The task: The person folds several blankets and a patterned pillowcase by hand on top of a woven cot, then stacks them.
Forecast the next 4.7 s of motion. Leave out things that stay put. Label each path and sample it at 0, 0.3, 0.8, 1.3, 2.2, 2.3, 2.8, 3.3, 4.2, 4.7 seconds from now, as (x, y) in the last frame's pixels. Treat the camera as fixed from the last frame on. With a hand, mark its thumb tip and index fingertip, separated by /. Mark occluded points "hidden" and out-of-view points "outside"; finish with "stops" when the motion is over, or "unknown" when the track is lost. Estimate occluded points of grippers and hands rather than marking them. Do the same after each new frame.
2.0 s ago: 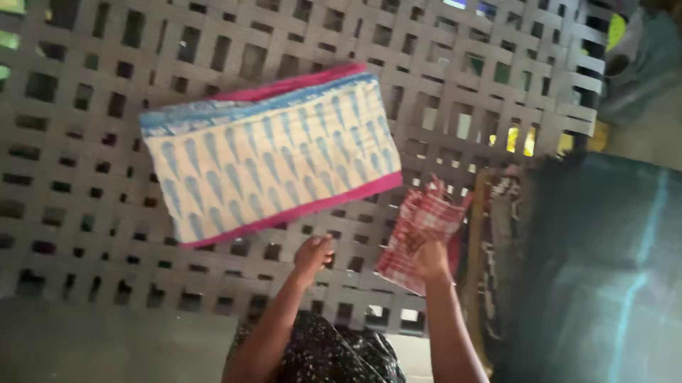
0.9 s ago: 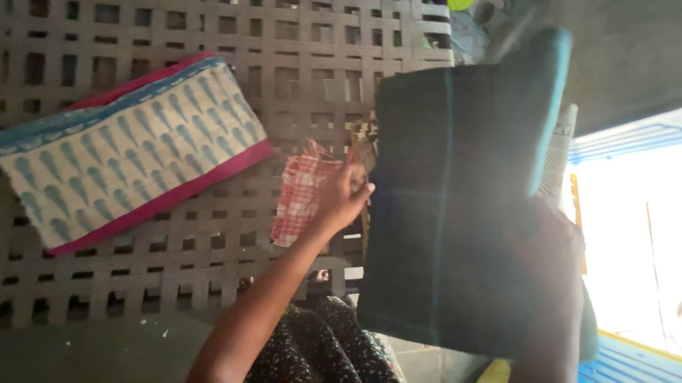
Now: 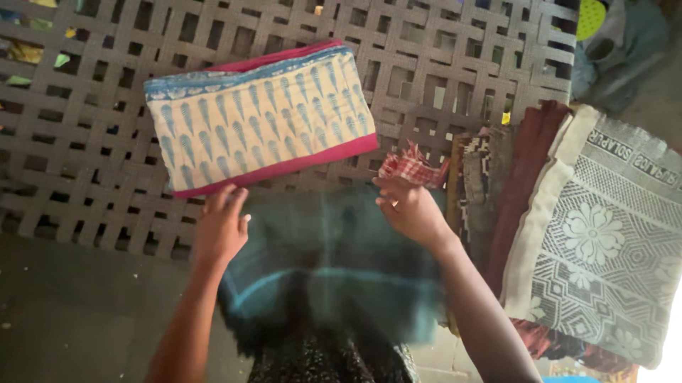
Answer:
dark green blanket with blue stripe: (332, 266) (324, 241) (361, 217) stops
grey floral blanket: (597, 236) (597, 236) (591, 217) (617, 212) (117, 191) (97, 169) (230, 226) stops
rust-red striped blanket: (524, 181) (524, 181) (524, 181) (524, 181) (524, 181) (524, 181) (524, 181) (598, 221) (573, 273) (395, 295)
left hand: (249, 214)/(244, 187) (295, 229)/(292, 201) (415, 226)/(414, 202) (481, 223)/(475, 211) (59, 154)/(4, 160) (40, 104)/outside (327, 141)/(334, 143) (412, 172)/(420, 181) (425, 197)/(427, 186) (288, 283)/(274, 247)
right hand: (378, 203)/(374, 182) (439, 232)/(436, 211) (625, 274)/(671, 278) (656, 258)/(670, 221) (231, 231)/(203, 186) (232, 200)/(213, 166) (491, 188)/(494, 184) (626, 263)/(642, 261) (604, 314)/(575, 290) (416, 254)/(392, 222)

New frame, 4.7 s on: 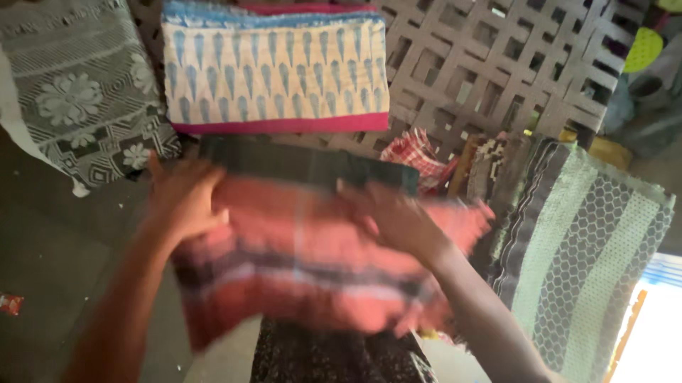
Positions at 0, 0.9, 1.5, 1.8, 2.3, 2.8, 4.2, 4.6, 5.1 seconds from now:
rust-red striped blanket: (320, 261) (300, 200) stops
green honeycomb blanket: (586, 261) (554, 267) (527, 263) (520, 264) (541, 267) (494, 262) (91, 6) (145, 87) (145, 87)
left hand: (222, 214)/(220, 172) (372, 213)/(374, 194) (462, 262)/(467, 246) (451, 264)/(455, 248) (502, 239)/(552, 237) (427, 165)/(499, 151) (171, 112)/(155, 87) (243, 124)/(231, 102) (417, 208)/(414, 185)
right hand: (360, 230)/(347, 187) (578, 320)/(597, 330) (555, 321)/(577, 323) (561, 330)/(564, 329) (577, 316)/(591, 311) (591, 364)/(584, 316) (259, 154)/(261, 149) (341, 196)/(343, 191) (550, 297)/(572, 296)

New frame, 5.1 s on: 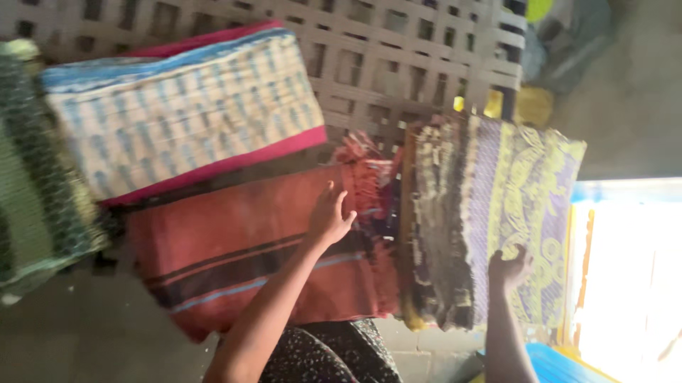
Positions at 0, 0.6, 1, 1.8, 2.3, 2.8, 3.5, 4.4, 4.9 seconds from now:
purple and yellow floral blanket: (522, 218) (510, 234) (495, 234) (448, 221) (286, 261) outside outside stops
purple and maroon spiral-patterned blanket: hidden hidden hidden (490, 207) (490, 207) (490, 207) (490, 207) (460, 222) (470, 219)
left hand: (354, 213)/(343, 190) (398, 234)/(394, 222) (432, 238)/(422, 228) (448, 228)/(437, 212) (223, 243)/(180, 221) outside (173, 168)/(162, 150) (411, 233)/(409, 225) (467, 225)/(440, 194)
right hand: (501, 250)/(519, 242) (522, 288)/(547, 273) (493, 266)/(508, 267) (474, 319)/(446, 299) (399, 308)/(383, 298) outside (284, 227)/(284, 229) (513, 248)/(539, 251) (480, 266)/(491, 273)

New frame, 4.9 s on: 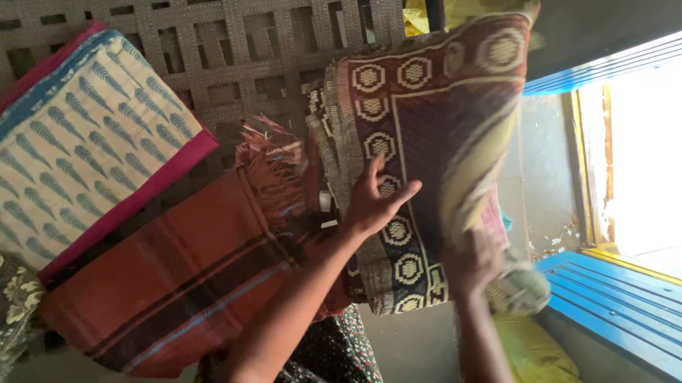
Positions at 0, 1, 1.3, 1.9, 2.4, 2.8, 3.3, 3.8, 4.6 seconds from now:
purple and maroon spiral-patterned blanket: (437, 170) (369, 207) (251, 265) outside (92, 286) (95, 291) stops
pink, cream and blue quilt: (492, 218) (492, 218) (492, 218) (492, 218) (492, 218) (492, 218) (403, 155) (426, 154) (88, 300)
left hand: (417, 188)/(382, 154) (308, 227)/(285, 182) outside outside (122, 280)/(115, 274) (298, 211)/(297, 208) (369, 245)/(334, 233) (394, 248)/(385, 242) outside
right hand: (452, 227)/(465, 233) (460, 276)/(449, 238) (376, 360)/(355, 275) outside (227, 273)/(224, 262) (316, 188)/(342, 160) (331, 142)/(355, 99) (414, 124)/(415, 114) (246, 247)/(253, 160)

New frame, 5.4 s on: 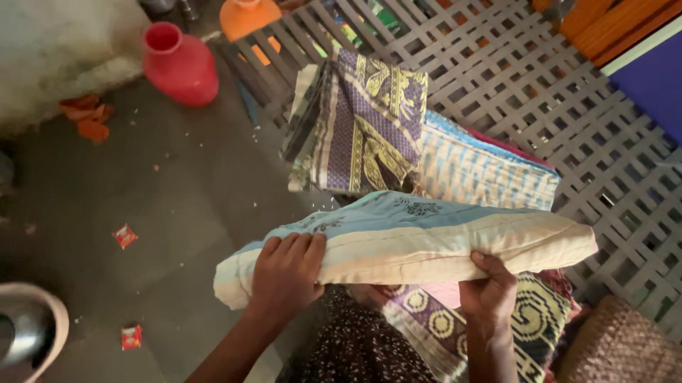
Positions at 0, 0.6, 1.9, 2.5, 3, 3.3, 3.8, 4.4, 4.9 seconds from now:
pink, cream and blue quilt: (405, 245) (350, 157) (294, 59) (296, 43) (307, 36) (343, 25) (371, 6) outside outside
crumpled beige bag: hidden hidden outside outside outside outside outside (364, 28) (378, 26)
left hand: (318, 280)/(320, 236) (264, 161)/(264, 119) outside outside outside outside outside outside (335, 21)/(333, 26)
right hand: (479, 255)/(485, 231) (416, 154)/(420, 141) (316, 30)/(339, 27) (301, 14)/(328, 18) outside outside outside (382, 14)/(382, 15) (396, 2)/(396, 4)

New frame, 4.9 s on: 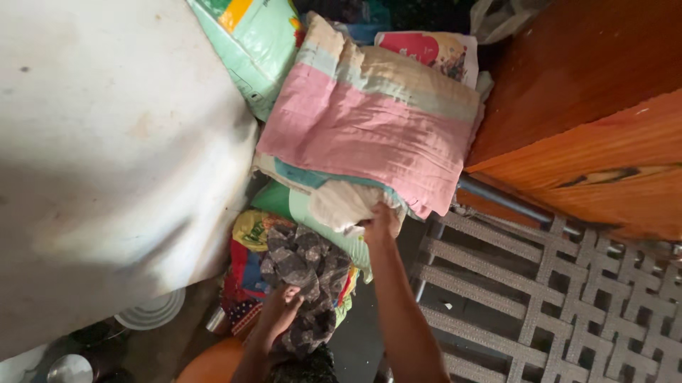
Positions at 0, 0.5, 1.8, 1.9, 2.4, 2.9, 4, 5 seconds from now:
crumpled beige bag: (350, 205) (315, 259) (302, 190) (302, 190) (302, 190) (302, 190) hidden hidden
left hand: (304, 294)/(299, 288) (284, 256)/(290, 250) outside outside outside outside outside outside
right hand: (377, 204)/(378, 205) (314, 319)/(314, 313) outside outside outside outside outside outside

